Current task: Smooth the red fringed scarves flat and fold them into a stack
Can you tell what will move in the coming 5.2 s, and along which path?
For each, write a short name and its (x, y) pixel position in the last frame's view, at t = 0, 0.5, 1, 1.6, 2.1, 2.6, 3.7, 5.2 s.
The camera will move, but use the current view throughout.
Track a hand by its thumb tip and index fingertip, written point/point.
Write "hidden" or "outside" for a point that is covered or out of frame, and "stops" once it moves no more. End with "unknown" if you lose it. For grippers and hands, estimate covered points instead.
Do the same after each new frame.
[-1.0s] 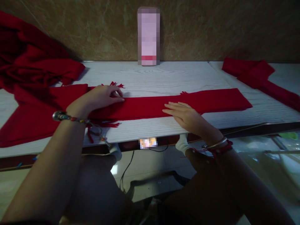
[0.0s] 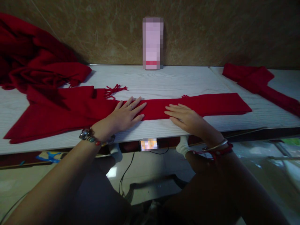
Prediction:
left hand: (142, 114)/(145, 104) (143, 115)/(141, 101) (144, 116)/(141, 102) (143, 116)/(141, 102) (157, 114)/(156, 100) unknown
right hand: (170, 117)/(161, 113) (153, 111)/(151, 99) (170, 109)/(166, 99) (215, 99)/(212, 96) (186, 107)/(180, 98) (218, 97)/(213, 93) (189, 115)/(177, 111) (175, 111)/(170, 103)

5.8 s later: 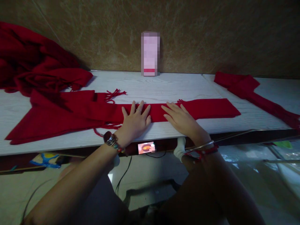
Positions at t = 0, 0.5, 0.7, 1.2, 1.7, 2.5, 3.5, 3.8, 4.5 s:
right hand: (165, 115)/(161, 107) (184, 113)/(180, 106) (197, 109)/(193, 103) (181, 112)/(177, 104) (181, 115)/(176, 107) (186, 110)/(181, 102) (225, 101)/(220, 95) (181, 108)/(176, 102) (167, 116)/(162, 108)

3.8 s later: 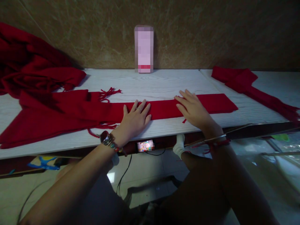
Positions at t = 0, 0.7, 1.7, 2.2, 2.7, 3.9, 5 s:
right hand: (177, 104)/(173, 98) (163, 114)/(159, 105) (155, 115)/(150, 107) (175, 104)/(173, 96) (183, 105)/(180, 98) (141, 117)/(138, 107) (130, 114)/(119, 111)

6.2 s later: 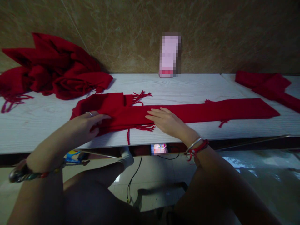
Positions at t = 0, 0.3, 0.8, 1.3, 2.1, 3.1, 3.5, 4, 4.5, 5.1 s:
left hand: (100, 123)/(110, 117) (106, 118)/(106, 107) (105, 116)/(116, 110) (114, 126)/(128, 119) (138, 131)/(138, 122) (147, 118)/(139, 109) (147, 114)/(141, 110) (145, 114)/(140, 110) (136, 108)/(139, 105) (130, 106)/(131, 104)
right hand: (154, 121)/(144, 118) (153, 121)/(143, 117) (152, 123)/(143, 117) (154, 122)/(142, 119) (166, 124)/(160, 113) (184, 114)/(182, 104) stops

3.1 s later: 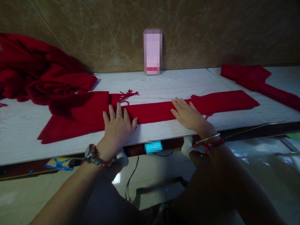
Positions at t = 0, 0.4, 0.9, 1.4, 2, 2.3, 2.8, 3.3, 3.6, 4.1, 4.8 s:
left hand: (134, 118)/(126, 109) (133, 114)/(127, 110) (131, 113)/(126, 111) (122, 109)/(126, 105) (116, 106)/(117, 105) (107, 110)/(109, 108) (104, 107)/(104, 107) (101, 109)/(95, 106) (96, 108)/(95, 106) (93, 110)/(93, 107) (94, 110)/(88, 109)

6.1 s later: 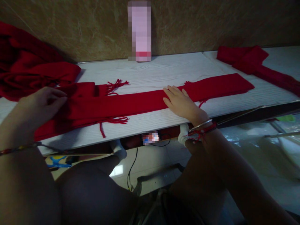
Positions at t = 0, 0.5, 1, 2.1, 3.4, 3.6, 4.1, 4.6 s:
left hand: (62, 98)/(62, 95) (79, 107)/(82, 102) (114, 100)/(115, 91) (108, 118)/(121, 105) (114, 116)/(125, 107) (119, 120)/(126, 108) (135, 108)/(136, 97) unknown
right hand: (164, 99)/(160, 89) (165, 99)/(162, 89) (165, 100)/(163, 90) (148, 110)/(139, 106) (154, 111)/(139, 107) (155, 112)/(141, 108) (149, 106)/(144, 96) (165, 102)/(158, 93)

